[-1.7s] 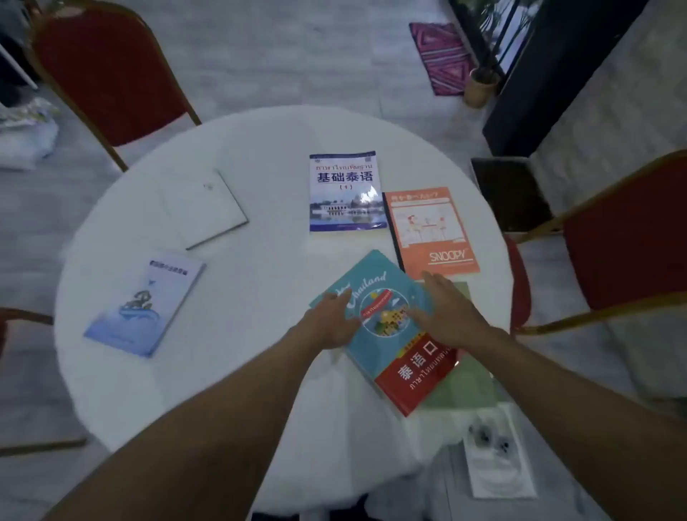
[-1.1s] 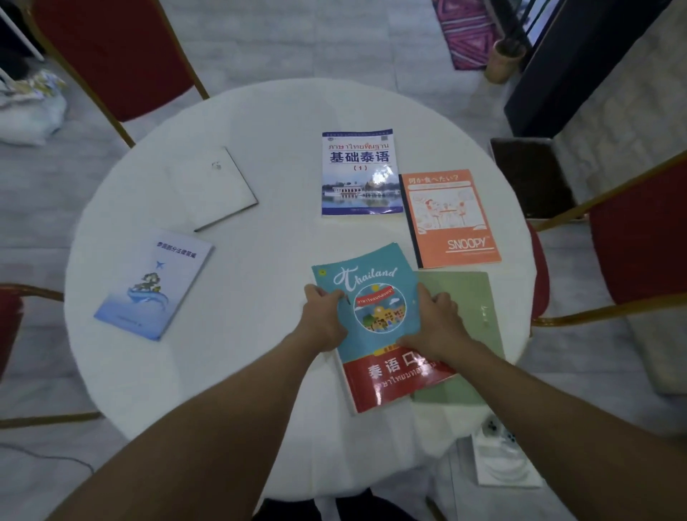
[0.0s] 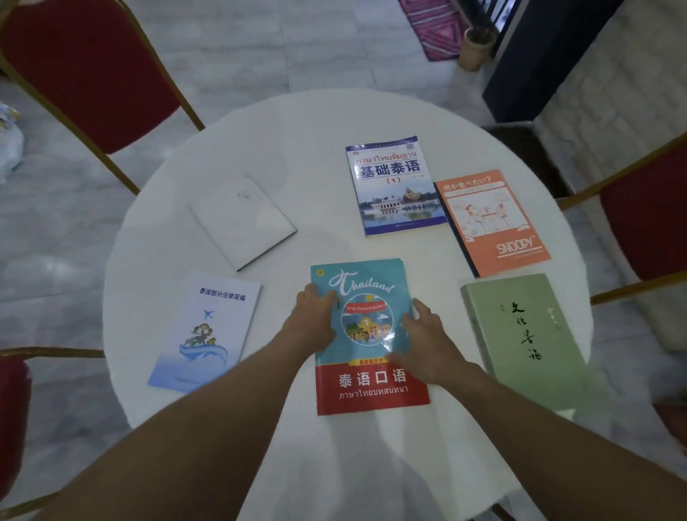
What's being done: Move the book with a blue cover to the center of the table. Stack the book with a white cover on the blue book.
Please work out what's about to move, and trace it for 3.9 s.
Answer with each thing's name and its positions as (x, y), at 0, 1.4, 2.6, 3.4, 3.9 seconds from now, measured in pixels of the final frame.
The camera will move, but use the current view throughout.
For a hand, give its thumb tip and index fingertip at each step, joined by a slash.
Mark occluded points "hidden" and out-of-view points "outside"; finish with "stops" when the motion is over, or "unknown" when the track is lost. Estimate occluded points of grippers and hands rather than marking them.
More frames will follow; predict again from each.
teal and red Thailand book: (366, 334) (360, 388) (360, 388) (360, 388) hidden
white and navy Thai textbook: (395, 185) (399, 183) (370, 321) (366, 335) (366, 335)
left hand: (336, 328)/(335, 296) (386, 212)/(371, 197) (337, 355)/(321, 329) (331, 371)/(312, 319) (329, 373)/(315, 334)
right hand: (383, 353)/(394, 317) (416, 226)/(425, 222) (386, 340)/(405, 307) (380, 355)/(414, 302) (381, 357)/(409, 303)

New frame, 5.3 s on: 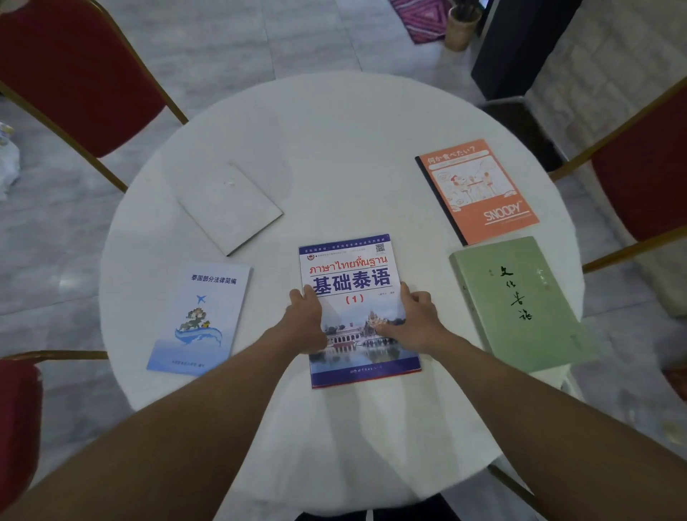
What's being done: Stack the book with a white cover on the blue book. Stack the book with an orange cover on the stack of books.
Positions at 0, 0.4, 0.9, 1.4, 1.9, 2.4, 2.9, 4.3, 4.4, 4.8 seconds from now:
white and navy Thai textbook: (355, 309) (357, 310) (354, 295) (354, 295) (354, 295) (354, 295) (354, 295) hidden hidden hidden
orange Snoopy notebook: (476, 190) (476, 190) (476, 190) (476, 190) (476, 190) (459, 176) (393, 224) (357, 309) (356, 309) (346, 314)
left hand: (330, 340)/(310, 286) (332, 339)/(313, 289) (370, 303)/(361, 271) (439, 256)/(419, 228) (472, 229)/(455, 221) (449, 207)/(438, 193) (361, 242)/(355, 233) (324, 326)/(305, 297) (324, 327)/(306, 298) (313, 333)/(297, 308)
right hand: (374, 323)/(401, 283) (375, 323)/(399, 281) (429, 288)/(437, 261) (487, 242)/(496, 222) (492, 234)/(517, 205) (480, 223)/(489, 212) (415, 249)/(421, 226) (377, 317)/(397, 269) (377, 318)/(397, 270) (369, 324)/(386, 278)

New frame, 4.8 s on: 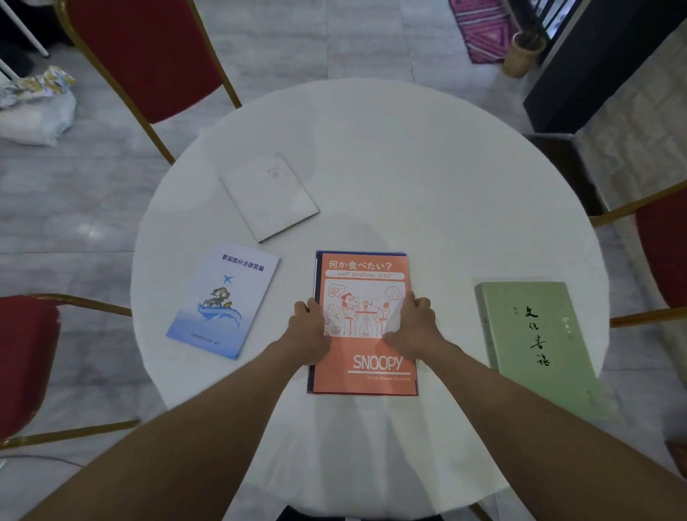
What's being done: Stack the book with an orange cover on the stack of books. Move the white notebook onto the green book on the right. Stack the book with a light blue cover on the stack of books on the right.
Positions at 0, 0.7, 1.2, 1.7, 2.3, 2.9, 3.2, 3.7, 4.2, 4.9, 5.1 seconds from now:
white notebook: (269, 197) (269, 197) (269, 197) (268, 191) (320, 200) (460, 289) (526, 335) (535, 348) (535, 346) (536, 321) (536, 321)
left hand: (328, 334)/(316, 306) (300, 274)/(286, 267) (267, 225)/(247, 223) (261, 213)/(244, 209) (292, 224)/(281, 202) (433, 314)/(417, 276) (507, 354)/(479, 320) (525, 377)/(494, 325) (510, 359)/(488, 322) (350, 314)/(330, 280) (299, 314)/(281, 293)
right hand: (383, 336)/(408, 294) (353, 289)/(381, 263) (302, 225)/(317, 211) (287, 223)/(309, 208) (346, 234)/(344, 229) (492, 330)/(494, 309) (562, 368)/(565, 341) (565, 365)/(584, 341) (564, 358)/(580, 330) (400, 302)/(410, 266) (350, 302)/(358, 267)

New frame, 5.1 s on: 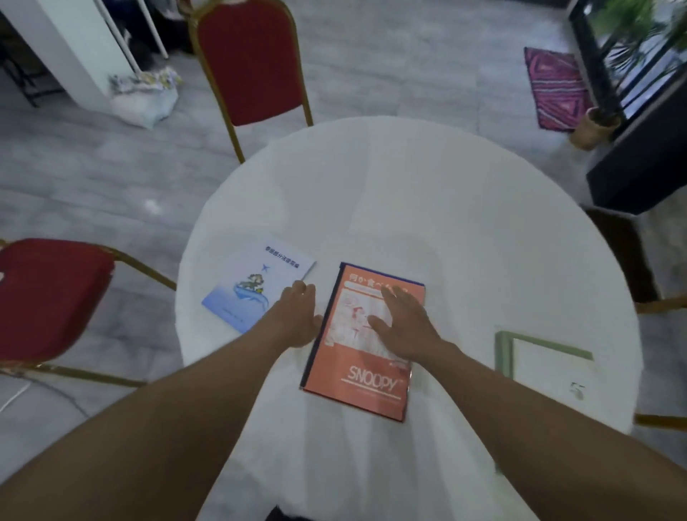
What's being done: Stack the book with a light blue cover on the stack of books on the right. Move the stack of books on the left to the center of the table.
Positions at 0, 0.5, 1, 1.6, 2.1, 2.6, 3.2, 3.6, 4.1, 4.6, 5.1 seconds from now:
light blue booklet: (259, 284) (256, 282) (258, 283) (325, 266) (471, 331) (572, 413) (561, 418) (561, 418) (561, 407) stops
left hand: (320, 313)/(309, 290) (248, 299)/(241, 281) (232, 291)/(229, 277) (293, 263)/(294, 251) (433, 331)/(433, 303) (521, 402)/(509, 376) (522, 412)/(507, 376) (520, 414)/(507, 371) (469, 365)/(454, 336) (361, 327)/(347, 304) (340, 322)/(323, 301)
right hand: (370, 314)/(384, 285) (296, 313)/(301, 286) (284, 318)/(294, 293) (344, 296)/(351, 267) (495, 362)/(497, 330) (591, 419)/(597, 399) (572, 425)/(596, 402) (574, 424)/(595, 406) (537, 372)/(547, 357) (417, 344)/(434, 329) (389, 339)/(409, 327)

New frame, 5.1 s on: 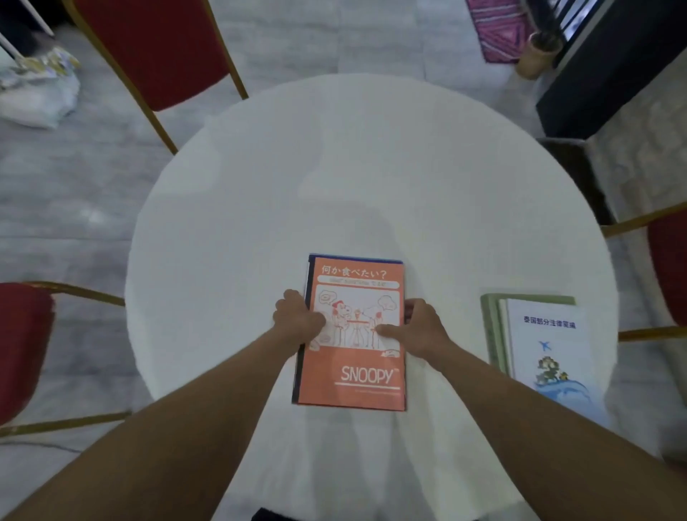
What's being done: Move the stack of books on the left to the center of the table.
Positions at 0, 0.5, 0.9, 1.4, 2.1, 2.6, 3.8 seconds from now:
teal and red Thailand book: hidden (374, 245) (398, 226) (390, 228) (390, 226) (397, 226) (403, 238)
white and navy Thai textbook: hidden (374, 251) (396, 238) (389, 241) (389, 238) (395, 240) (401, 250)
orange Snoopy notebook: (352, 330) (366, 332) (395, 306) (394, 299) (396, 290) (400, 292) (402, 303)
left hand: (322, 322)/(300, 302) (338, 304)/(325, 287) (350, 288)/(343, 252) (339, 292)/(345, 254) (340, 293)/(345, 264) (341, 287)/(346, 258) (342, 300)/(353, 278)
right hand: (378, 329)/(396, 312) (385, 316)/(420, 292) (420, 292)/(446, 260) (418, 298)/(433, 271) (432, 295)/(435, 268) (435, 298)/(438, 275) (433, 311)/(435, 292)

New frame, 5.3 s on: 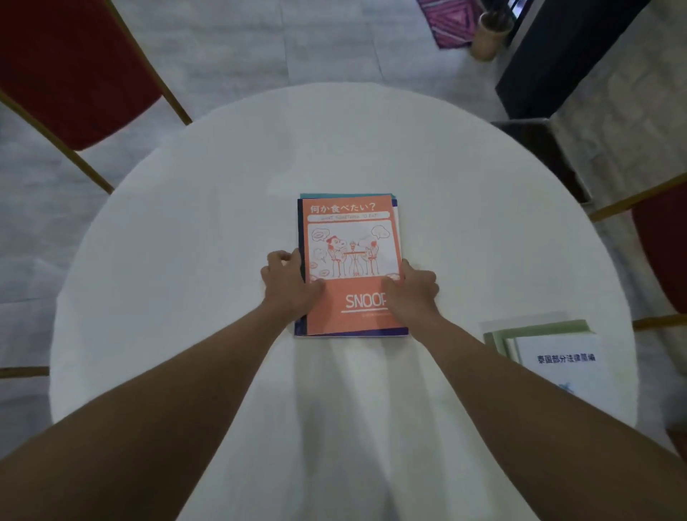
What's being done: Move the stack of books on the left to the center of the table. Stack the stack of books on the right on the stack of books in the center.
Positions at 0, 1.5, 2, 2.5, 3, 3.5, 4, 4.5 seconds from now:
orange Snoopy notebook: (350, 264) (362, 276) stops
white notebook: hidden hidden hidden (580, 330) (580, 341) (575, 340) (555, 338) (548, 342)
light blue booklet: (567, 371) (549, 401) (532, 407) (538, 368) (535, 373) (531, 369) (517, 367) (511, 370)
thick green book: (526, 333) (547, 334) (538, 337) (576, 314) (587, 322) (584, 322) (562, 319) (556, 324)
left hand: (321, 278)/(304, 257) (538, 402)/(491, 380) (528, 415)/(474, 384) (525, 371)/(517, 330) (537, 382)/(524, 321) (526, 380)/(518, 317) (514, 389)/(509, 333) (503, 393)/(504, 339)
right hand: (391, 276)/(393, 267) (582, 410)/(598, 394) (574, 422)/(581, 392) (594, 386)/(601, 344) (588, 398)/(618, 355) (580, 399)/(618, 355) (560, 398)/(579, 355) (551, 401)/(577, 362)

